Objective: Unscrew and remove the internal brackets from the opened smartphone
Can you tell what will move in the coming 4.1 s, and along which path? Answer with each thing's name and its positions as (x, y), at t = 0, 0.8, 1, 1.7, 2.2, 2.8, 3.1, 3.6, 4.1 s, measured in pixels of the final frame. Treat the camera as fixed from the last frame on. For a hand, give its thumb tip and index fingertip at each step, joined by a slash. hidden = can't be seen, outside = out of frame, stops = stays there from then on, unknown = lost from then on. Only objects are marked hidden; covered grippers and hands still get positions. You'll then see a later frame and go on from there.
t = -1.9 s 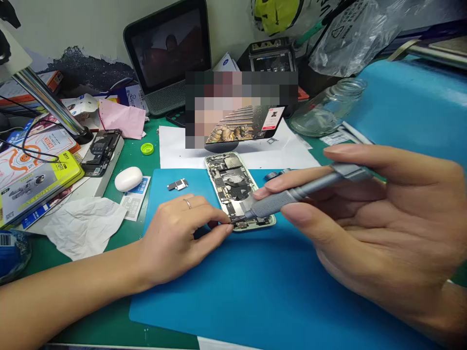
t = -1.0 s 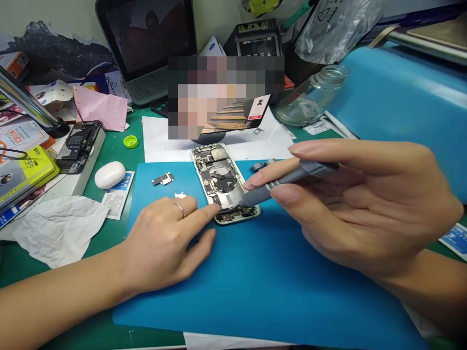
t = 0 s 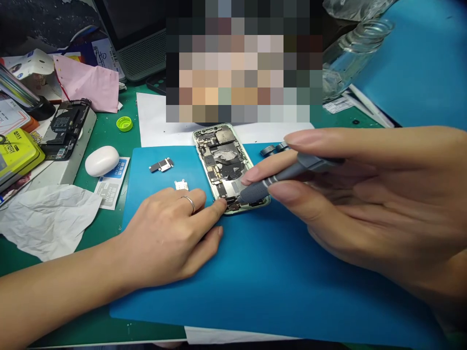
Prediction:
light gray precision screwdriver: (283, 178) (267, 184) (266, 184) (261, 188) (257, 196) (251, 195) (254, 203) (309, 153) hidden
left hand: (221, 229)/(224, 207) (219, 228)/(224, 207) (218, 227)/(222, 209) (215, 227)/(221, 208) (216, 227)/(222, 210) (214, 227)/(222, 212) (211, 227)/(219, 212) (220, 230)/(222, 198) (226, 232)/(225, 198)

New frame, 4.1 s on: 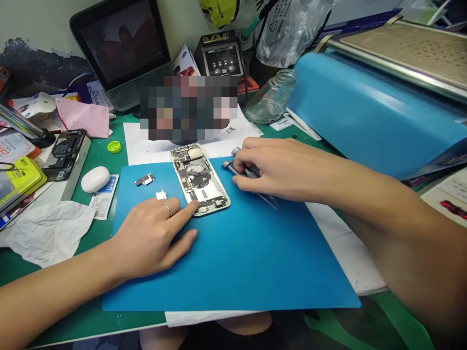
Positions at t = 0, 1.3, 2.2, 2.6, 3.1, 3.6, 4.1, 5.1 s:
dark gray precision screwdriver: (255, 177) (215, 180) (210, 179) (208, 181) (218, 172) (222, 175) (219, 177) (205, 184)
left hand: (197, 231)/(198, 205) (188, 214)/(185, 200) (187, 213)/(188, 215) (191, 215)/(189, 211) (191, 217)/(189, 207) (199, 233)/(206, 210) (196, 228)/(207, 208) (196, 230)/(207, 210)
right hand: (234, 178)/(246, 178) (225, 176)/(222, 151) (219, 182)/(213, 151) (209, 193)/(213, 147) (223, 178)/(227, 126) (220, 188)/(209, 150) (218, 187)/(206, 149) (231, 209)/(196, 158)

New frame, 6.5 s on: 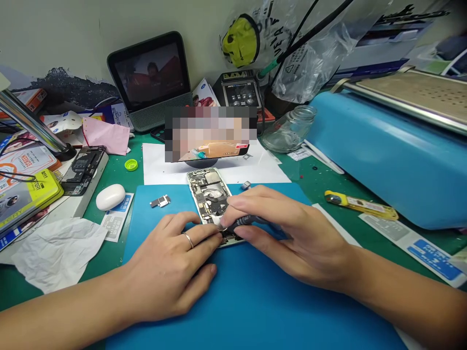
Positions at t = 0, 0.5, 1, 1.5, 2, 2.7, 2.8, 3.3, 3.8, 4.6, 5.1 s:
dark gray precision screwdriver: (244, 221) (297, 180) (255, 194) (273, 214) (233, 250) (235, 232) (227, 235) (252, 221) (254, 228) (246, 230) (243, 232)
left hand: (215, 265)/(227, 239) (213, 265)/(227, 242) (213, 262)/(228, 245) (209, 250)/(209, 242) (217, 264)/(205, 271) (197, 245)/(204, 242) (198, 244)/(203, 243) (217, 253)/(209, 245) (210, 246)/(209, 247) (211, 249)/(207, 250) (212, 251)/(207, 254)
right hand: (238, 228)/(225, 204) (265, 182)/(278, 127) (240, 194)/(234, 186) (260, 190)/(253, 182) (235, 270)/(233, 239) (231, 245)/(233, 219) (228, 247)/(220, 228) (238, 234)/(273, 202) (238, 235)/(255, 195) (236, 240)/(261, 208) (235, 243)/(249, 207)

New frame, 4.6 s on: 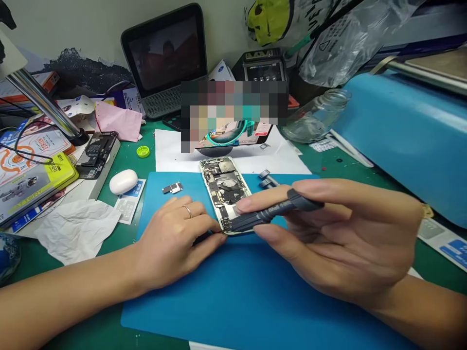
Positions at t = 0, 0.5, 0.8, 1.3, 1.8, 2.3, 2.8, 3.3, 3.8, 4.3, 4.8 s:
dark gray precision screwdriver: (271, 212) (267, 214) (266, 218) (267, 212) (274, 204) (275, 202) (278, 203) (266, 194) (253, 197) (250, 199) (245, 206)
left hand: (224, 234)/(219, 235) (226, 236)/(220, 239) (227, 239)/(220, 240) (228, 241)/(222, 238) (230, 243)/(224, 235) (229, 239)/(222, 234) (228, 236)/(225, 236) (234, 254)/(231, 233) stops
right hand: (254, 225)/(302, 182) (253, 228)/(283, 184) (251, 233)/(291, 189) (251, 229)/(289, 175) (253, 221)/(302, 168) (252, 221)/(309, 172) (252, 223)/(306, 168) (253, 211)/(295, 167) (246, 216)/(265, 174) (245, 215)/(259, 180) (246, 220)/(262, 190)

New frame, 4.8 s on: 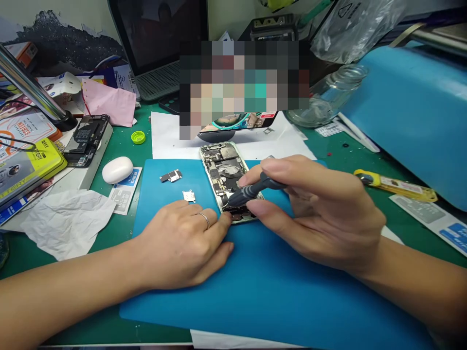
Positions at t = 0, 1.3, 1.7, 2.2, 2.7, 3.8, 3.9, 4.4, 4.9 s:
left hand: (235, 244)/(230, 218) (235, 243)/(229, 219) (234, 242)/(228, 219) (235, 241)/(230, 221) (236, 241)/(225, 224) (234, 243)/(228, 222) (234, 243)/(228, 221) (237, 243)/(229, 224) (236, 242)/(220, 234)
right hand: (248, 207)/(278, 171) (244, 209)/(269, 178) (249, 206)/(259, 170) (249, 204)/(254, 171) (247, 204)/(260, 174) (244, 201)/(249, 178) (243, 200)/(247, 178) (244, 204)/(250, 177) (243, 206)/(247, 184)

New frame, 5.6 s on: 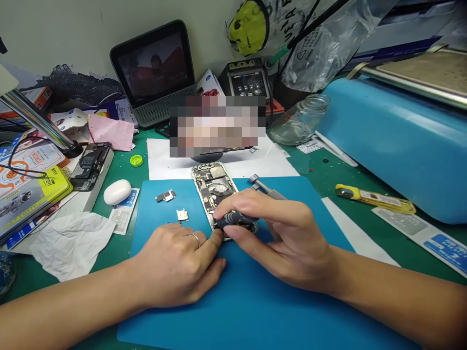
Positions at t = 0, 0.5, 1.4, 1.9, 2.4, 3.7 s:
right hand: (230, 232)/(231, 211) (229, 231)/(229, 206) (228, 230)/(228, 213) (227, 229)/(227, 211) (228, 230)/(228, 210) (229, 228)/(234, 198)

